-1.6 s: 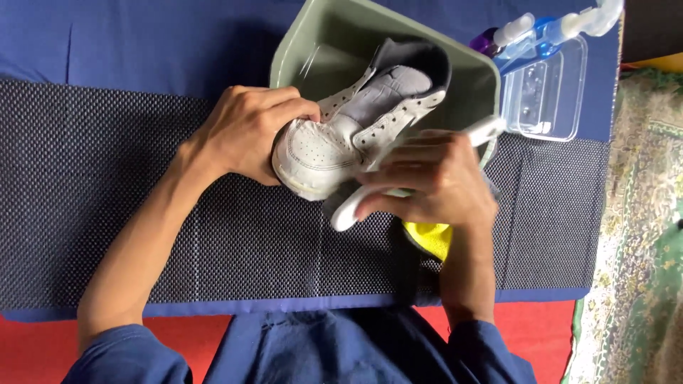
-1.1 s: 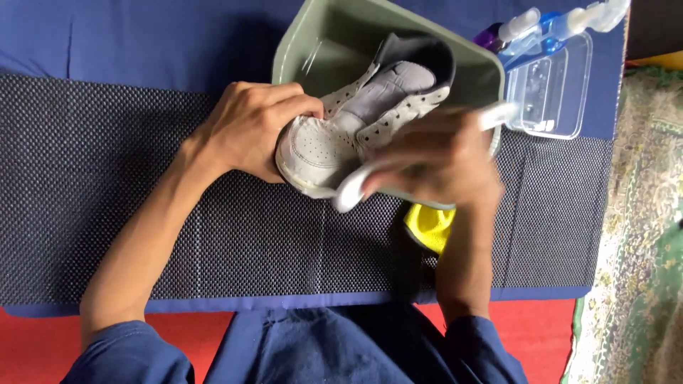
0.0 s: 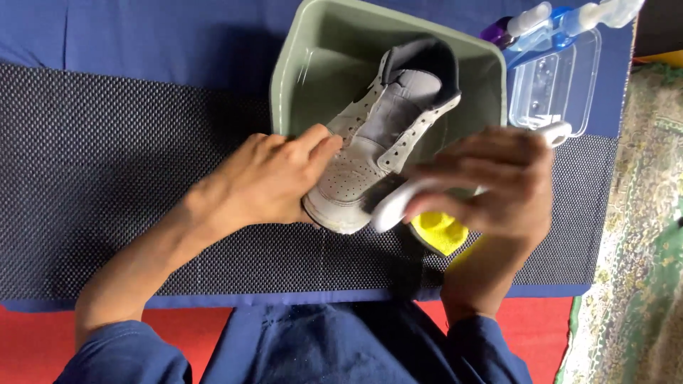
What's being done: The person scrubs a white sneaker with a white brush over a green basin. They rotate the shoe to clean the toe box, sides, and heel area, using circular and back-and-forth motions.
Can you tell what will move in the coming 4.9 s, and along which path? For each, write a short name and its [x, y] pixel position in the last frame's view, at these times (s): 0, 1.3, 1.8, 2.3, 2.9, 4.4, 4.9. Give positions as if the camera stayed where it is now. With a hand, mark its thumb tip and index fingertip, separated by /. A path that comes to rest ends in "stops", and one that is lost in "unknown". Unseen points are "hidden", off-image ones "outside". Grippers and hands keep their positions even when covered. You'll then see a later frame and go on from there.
white sneaker: [382, 133] [338, 138] [307, 78] [297, 75] [260, 73] [249, 67] [248, 69]
white scrub brush: [459, 179] [441, 153] [442, 142] [448, 111] [430, 165] [416, 147] [394, 138]
left hand: [305, 211]/[326, 141] [284, 63]/[323, 47] [237, 33]/[251, 27] [214, 30]/[193, 15] [275, 52]/[210, 96] [284, 76]/[263, 125] [307, 78]/[290, 121]
right hand: [406, 207]/[418, 179] [436, 153]/[436, 137] [429, 159]/[436, 131] [446, 126]/[449, 106] [419, 153]/[429, 98] [398, 112]/[401, 80] [376, 107]/[385, 87]

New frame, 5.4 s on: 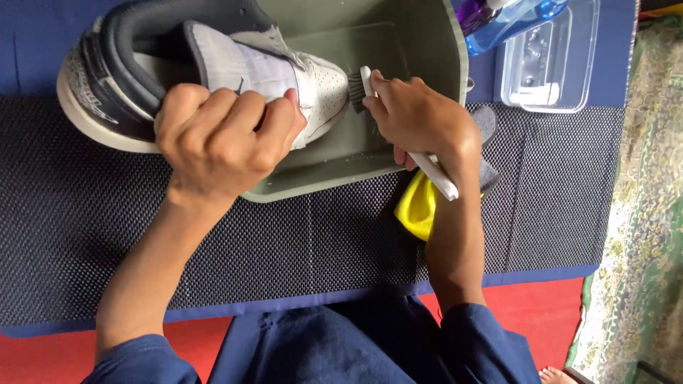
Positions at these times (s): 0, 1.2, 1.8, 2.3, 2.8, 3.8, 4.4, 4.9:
white sneaker: [205, 75] [206, 80] [216, 73] [221, 74] [220, 79] [218, 79] [217, 79] [225, 91]
white scrub brush: [400, 133] [399, 149] [409, 176] [396, 153] [395, 155] [380, 145] [362, 123] [335, 101]
left hand: [270, 73]/[260, 122] [273, 73]/[263, 121] [281, 81]/[256, 127] [281, 85]/[257, 131] [275, 81]/[260, 129] [279, 80]/[282, 115] [288, 85]/[284, 119] [300, 100]/[289, 142]
right hand: [371, 100]/[374, 101] [373, 104]/[381, 122] [384, 143]/[386, 141] [379, 125]/[386, 127] [375, 123]/[386, 122] [367, 97]/[377, 106] [341, 90]/[352, 34] [350, 99]/[329, 54]

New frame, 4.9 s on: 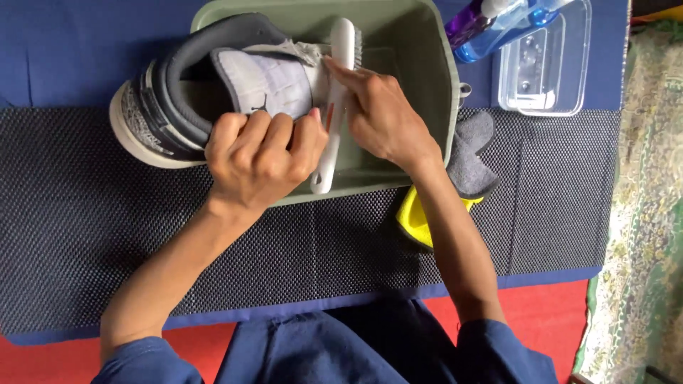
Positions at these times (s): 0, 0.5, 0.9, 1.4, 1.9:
white sneaker: [229, 91] [242, 88] [233, 108] [231, 102] [240, 106]
white scrub brush: [336, 101] [397, 81] [397, 108] [392, 124] [378, 104]
left hand: [301, 99]/[291, 139] [316, 154]/[283, 116] [282, 70]/[272, 75] [258, 79]/[262, 70] [286, 69]/[284, 68]
right hand: [350, 99]/[329, 56] [402, 102]/[397, 48] [387, 115]/[367, 63] [376, 128]/[365, 81] [366, 107]/[338, 72]

